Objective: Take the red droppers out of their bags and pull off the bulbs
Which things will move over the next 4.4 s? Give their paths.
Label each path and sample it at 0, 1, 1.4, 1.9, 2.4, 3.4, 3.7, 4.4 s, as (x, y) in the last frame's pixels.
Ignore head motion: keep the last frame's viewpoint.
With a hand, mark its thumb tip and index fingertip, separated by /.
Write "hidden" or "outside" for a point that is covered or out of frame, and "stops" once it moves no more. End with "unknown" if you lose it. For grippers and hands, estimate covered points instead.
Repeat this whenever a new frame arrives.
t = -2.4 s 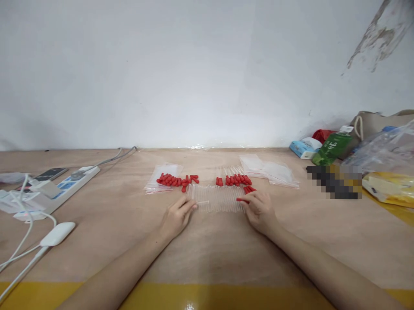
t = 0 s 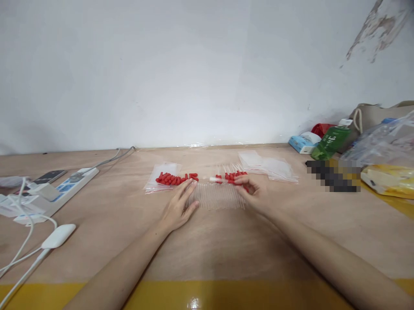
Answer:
red dropper bulb: (230, 181) (221, 213) (241, 195) (256, 179) (255, 185) stops
clear glass dropper tube: (213, 179) (210, 213) (193, 195) (195, 191) hidden hidden hidden hidden
red dropper bulb: hidden hidden hidden hidden hidden (234, 173) (240, 180) (218, 210)
clear glass dropper tube: hidden hidden hidden hidden hidden hidden (234, 165) (208, 210)
left hand: (196, 202)/(198, 184) (207, 214)/(210, 214) (190, 201)/(196, 193) (195, 195)/(199, 192) (200, 204)/(202, 192) (191, 203)/(191, 193) (189, 200)/(186, 201) (206, 210)/(211, 203)
right hand: (237, 186)/(236, 184) (226, 212)/(221, 213) (243, 198)/(237, 195) (258, 181)/(259, 181) (258, 182)/(256, 184) (231, 170)/(230, 171) (240, 183)/(238, 181) (229, 214)/(223, 214)

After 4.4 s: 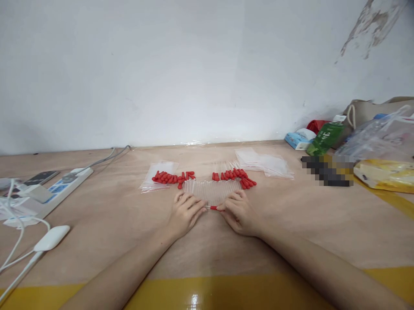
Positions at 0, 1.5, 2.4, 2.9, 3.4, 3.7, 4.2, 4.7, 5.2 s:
red dropper bulb: (215, 208) (251, 174) (245, 173) hidden hidden hidden hidden hidden hidden
clear glass dropper tube: (205, 208) (193, 191) hidden hidden hidden hidden hidden hidden hidden
red dropper bulb: hidden hidden hidden (242, 166) (217, 205) (220, 207) (239, 196) (255, 171) (252, 175)
clear glass dropper tube: hidden hidden hidden (233, 164) (206, 204) (207, 208) (193, 201) (195, 190) hidden
left hand: (203, 208)/(207, 201) (196, 192)/(199, 192) (184, 194)/(187, 189) (184, 195)/(187, 188) (201, 206)/(206, 197) (205, 209)/(207, 207) (188, 205)/(193, 201) (196, 189)/(200, 190) (201, 197)/(202, 193)
right hand: (226, 211)/(220, 211) (254, 177)/(254, 175) (242, 172)/(242, 171) (244, 165)/(242, 165) (228, 205)/(219, 205) (220, 210)/(216, 204) (237, 198)/(233, 196) (258, 175)/(257, 172) (255, 175)/(254, 176)

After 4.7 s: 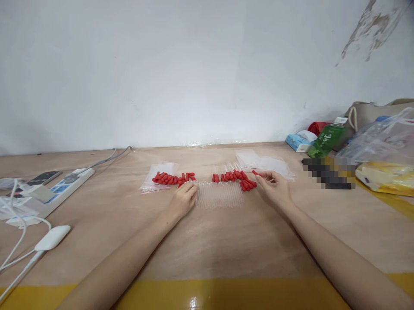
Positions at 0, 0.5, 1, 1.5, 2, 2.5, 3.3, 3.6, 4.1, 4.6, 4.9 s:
red dropper bulb: hidden hidden hidden (238, 173) (233, 172) (225, 208) (223, 211) (224, 213) (240, 197) (251, 166) (252, 175)
clear glass dropper tube: hidden hidden hidden hidden (223, 167) (210, 208) (212, 210) (213, 212) (202, 193) (199, 189) hidden
left hand: (195, 190)/(200, 191) (201, 199)/(202, 195) (201, 208)/(204, 192) (200, 208)/(204, 195) (196, 200)/(198, 184) (207, 208)/(211, 206) (208, 211)/(210, 211) (208, 211)/(209, 211) (195, 197)/(200, 193) (197, 193)/(204, 185) (204, 202)/(206, 196)
right hand: (258, 176)/(257, 174) (255, 177)/(255, 177) (257, 174)/(256, 174) (235, 172)/(237, 176) (237, 174)/(234, 176) (225, 209)/(224, 203) (230, 211)/(227, 214) (230, 214)/(229, 216) (242, 202)/(239, 202) (252, 171)/(253, 169) (250, 175)/(253, 179)

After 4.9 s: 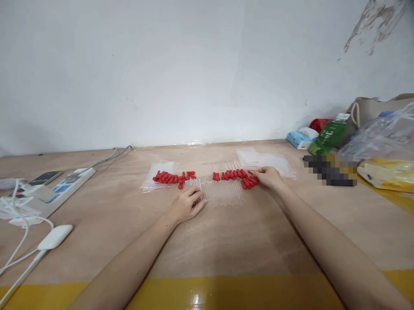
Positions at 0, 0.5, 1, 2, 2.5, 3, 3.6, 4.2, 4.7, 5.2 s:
red dropper bulb: hidden hidden (229, 174) (224, 202) (224, 207) (242, 188) (254, 164) (251, 175) hidden hidden
clear glass dropper tube: hidden hidden hidden (211, 203) (212, 207) (205, 198) (202, 190) hidden hidden hidden
left hand: (205, 201)/(206, 195) (210, 208)/(211, 192) (207, 205)/(210, 193) (209, 203)/(212, 202) (208, 207)/(209, 207) (198, 201)/(203, 198) (200, 192)/(206, 192) (211, 206)/(215, 193) (207, 205)/(212, 192) (205, 205)/(209, 189)
right hand: (251, 173)/(254, 177) (244, 171)/(244, 173) (228, 173)/(226, 175) (226, 206)/(221, 198) (225, 207)/(226, 207) (242, 191)/(239, 189) (257, 165)/(258, 166) (254, 172)/(253, 174) (244, 169)/(247, 174) (243, 167)/(246, 172)

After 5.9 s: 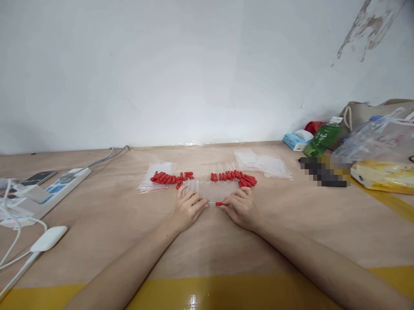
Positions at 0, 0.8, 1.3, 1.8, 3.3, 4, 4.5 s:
red dropper bulb: (220, 204) (241, 189) (255, 168) (251, 176) hidden hidden hidden
clear glass dropper tube: (209, 203) (200, 193) (200, 189) hidden hidden hidden hidden
red dropper bulb: hidden hidden hidden hidden (239, 172) (222, 204) (222, 209)
left hand: (206, 203)/(209, 200) (191, 195)/(198, 191) (200, 194)/(205, 192) (206, 200)/(207, 192) (204, 205)/(208, 191) (207, 204)/(212, 200) (208, 207)/(210, 207)
right hand: (223, 205)/(224, 204) (243, 191)/(238, 188) (258, 173)/(258, 172) (252, 175)/(250, 175) (239, 168)/(240, 174) (230, 208)/(227, 207) (224, 208)/(225, 209)

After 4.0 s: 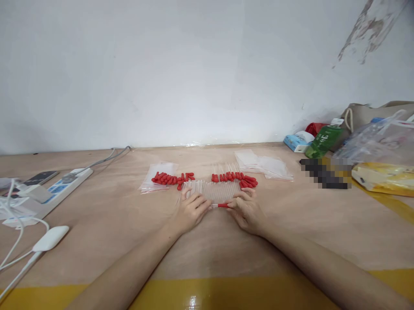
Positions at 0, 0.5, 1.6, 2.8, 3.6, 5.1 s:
red dropper bulb: (223, 205) (223, 210) (238, 195) (250, 180) hidden hidden
clear glass dropper tube: (211, 206) (212, 209) (203, 195) hidden hidden hidden
red dropper bulb: hidden hidden hidden hidden (234, 176) (223, 207)
clear glass dropper tube: hidden hidden hidden hidden (230, 168) (213, 207)
left hand: (208, 205)/(213, 201) (208, 208)/(211, 208) (197, 201)/(202, 196) (210, 207)/(216, 193) (207, 205)/(210, 191) (204, 205)/(212, 206)
right hand: (231, 209)/(228, 208) (225, 210)/(226, 210) (237, 199)/(234, 198) (252, 176)/(252, 177) (237, 178)/(232, 180) (224, 208)/(222, 206)

